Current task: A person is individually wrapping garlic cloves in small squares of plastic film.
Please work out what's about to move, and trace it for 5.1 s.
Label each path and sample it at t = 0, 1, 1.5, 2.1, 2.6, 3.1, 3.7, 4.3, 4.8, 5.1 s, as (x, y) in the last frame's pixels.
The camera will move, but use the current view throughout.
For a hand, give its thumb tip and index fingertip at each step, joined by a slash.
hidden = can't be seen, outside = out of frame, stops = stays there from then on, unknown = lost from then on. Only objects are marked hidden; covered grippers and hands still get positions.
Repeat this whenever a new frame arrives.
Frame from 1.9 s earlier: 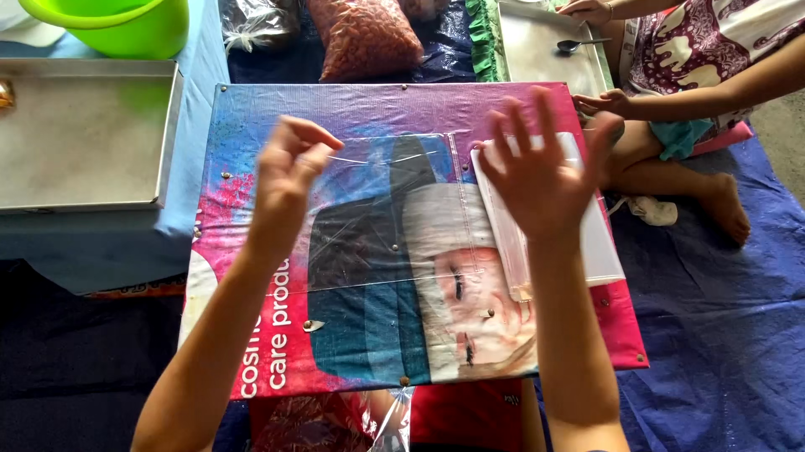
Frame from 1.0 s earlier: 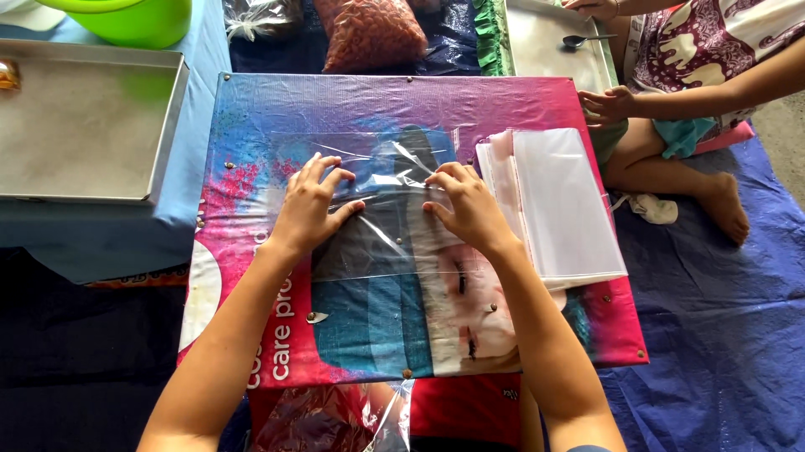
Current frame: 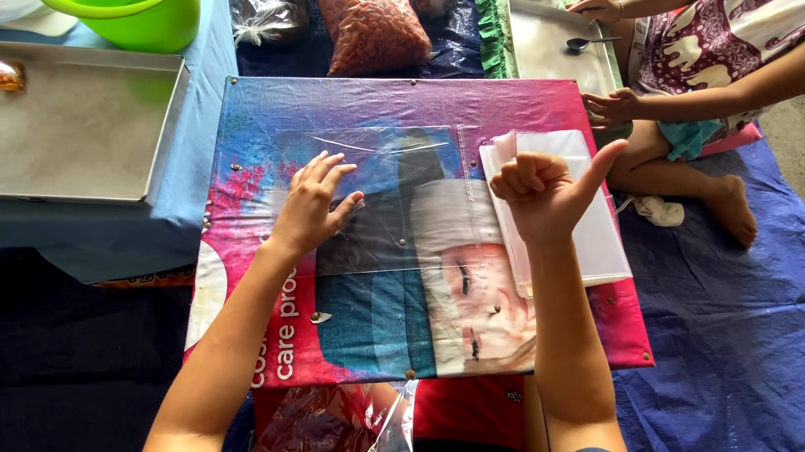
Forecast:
clear plastic bag: (380, 200) (380, 197) (384, 195) (395, 211) (394, 204) (392, 202) (393, 202) stops
left hand: (361, 196)/(358, 169) (363, 210)/(369, 189) (356, 199)/(369, 185) (313, 188)/(285, 148) (309, 166)/(288, 154) (306, 157)/(300, 158) (320, 164)/(292, 149) (274, 130)/(167, 109) (128, 141)/(34, 155) (136, 141)/(30, 162)
right hand: (623, 151)/(550, 185) (455, 175)/(470, 168) (443, 199)/(450, 194) (476, 186)/(503, 144) (472, 176)/(477, 157) (473, 163)/(473, 160) (460, 176)/(474, 151) (442, 174)/(480, 150) (441, 176)/(481, 144) (448, 169)/(488, 142)

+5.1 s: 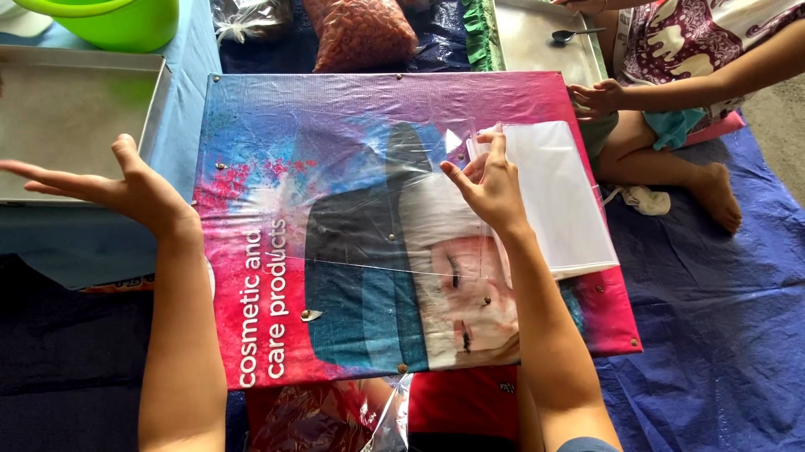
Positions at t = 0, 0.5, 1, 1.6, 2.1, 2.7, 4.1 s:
left hand: (123, 142)/(14, 165) (111, 144)/(10, 167) (152, 149)/(55, 162) (334, 198)/(325, 159) (330, 202)/(323, 200) (331, 208)/(322, 200) (358, 218)/(356, 161)
right hand: (440, 165)/(479, 137) (443, 164)/(481, 135) (447, 164)/(486, 133) (445, 154)/(459, 163) (458, 156)/(451, 164) (464, 184)/(440, 151) (433, 181)/(392, 192)

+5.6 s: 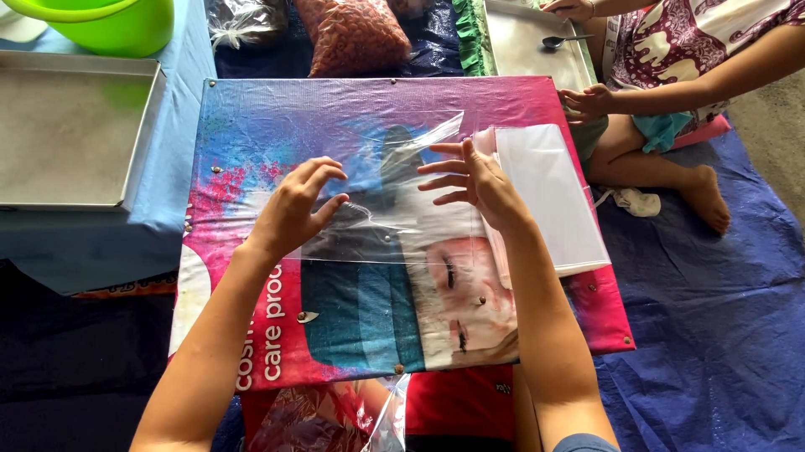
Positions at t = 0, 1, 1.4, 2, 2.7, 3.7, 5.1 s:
clear plastic bag: (384, 191) (398, 176) (390, 176) (399, 216) (395, 222) (397, 224) (388, 183)
left hand: (344, 198)/(347, 180) (336, 179)/(341, 170) (344, 185)/(352, 172) (344, 186)/(355, 174) (349, 191)/(359, 177) (342, 185)/(320, 142) (292, 169)/(270, 115)
right hand: (473, 139)/(433, 145) (420, 181)/(420, 189) (411, 208)/(384, 171) (397, 231)/(367, 222) (388, 241)/(358, 204) (376, 270)/(342, 241) (443, 202)/(434, 159)

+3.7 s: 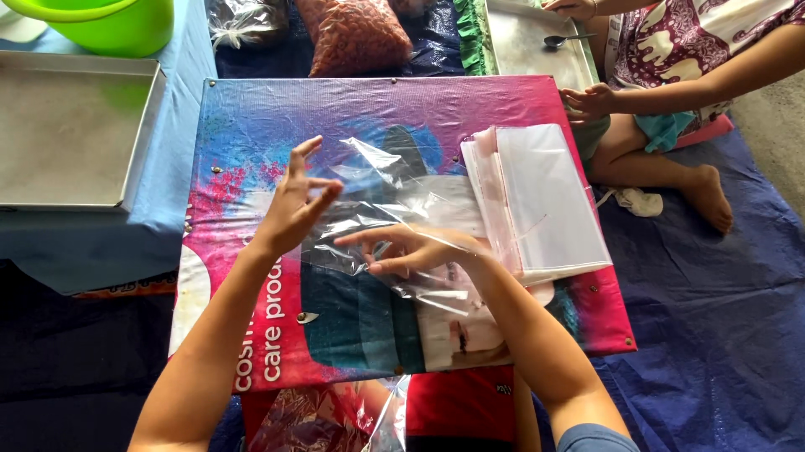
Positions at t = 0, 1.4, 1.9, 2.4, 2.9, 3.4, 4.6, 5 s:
clear plastic bag: (398, 223) (389, 182) (392, 197) (393, 195) (380, 181) (376, 182) (380, 172) (381, 149)
left hand: (343, 185)/(321, 141) (293, 168)/(271, 114) (315, 178)/(295, 152) (287, 149)/(295, 155) (277, 153)/(283, 148) (278, 152)/(282, 148) (327, 163)/(301, 122) (342, 193)/(331, 179)
right hand: (376, 269)/(343, 241) (444, 201)/(435, 158) (458, 189)/(436, 157) (475, 147)/(468, 126) (379, 261)/(380, 225) (374, 248)/(378, 251) (445, 231)/(433, 198) (449, 180)/(444, 175)

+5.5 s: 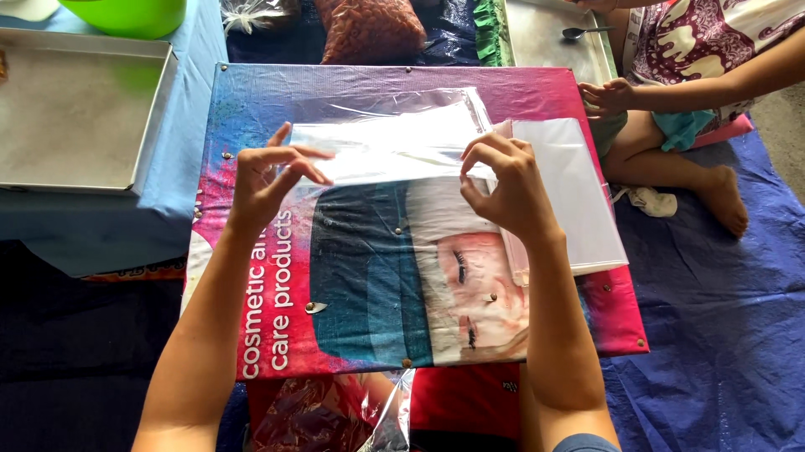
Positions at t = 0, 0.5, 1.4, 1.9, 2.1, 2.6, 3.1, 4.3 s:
clear plastic bag: (387, 144) (389, 178) stops
left hand: (311, 159)/(319, 183) (324, 156)/(318, 157) (342, 238)/(336, 197) (353, 228)/(346, 225) (337, 203)/(324, 210) (363, 216)/(355, 214) (305, 176)/(303, 166) (305, 172)/(299, 123)
right hand: (461, 180)/(464, 178) (448, 237)/(454, 226) (429, 224)/(426, 189) (426, 226)/(425, 190) (426, 227)/(425, 191) (425, 226)/(425, 191) (426, 226)/(425, 189) (463, 188)/(462, 183)

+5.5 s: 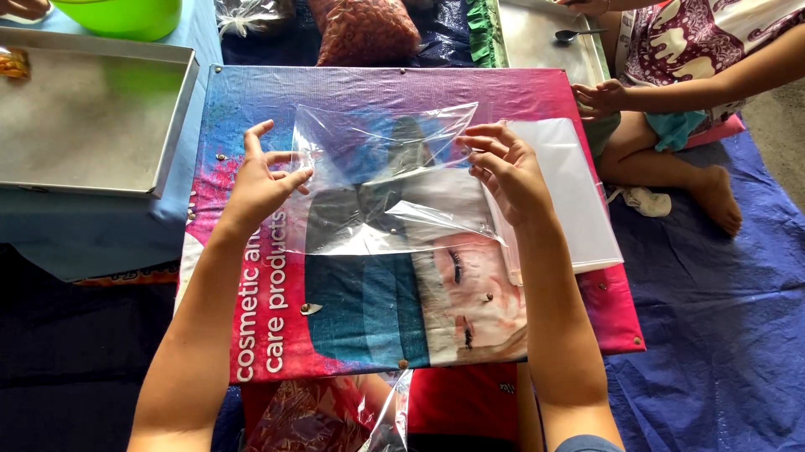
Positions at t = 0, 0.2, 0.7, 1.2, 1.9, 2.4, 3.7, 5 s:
rectangular metal tray: (78, 113) (78, 113) (78, 113) (78, 113) (78, 113) (78, 113) (83, 114) (151, 127)
left hand: (307, 170)/(268, 122) (309, 174)/(269, 127) (313, 173)/(282, 130) (309, 172)/(285, 129) (303, 165)/(284, 127) (304, 161)/(275, 124) (165, 169)/(143, 134) (261, 158)/(254, 157)

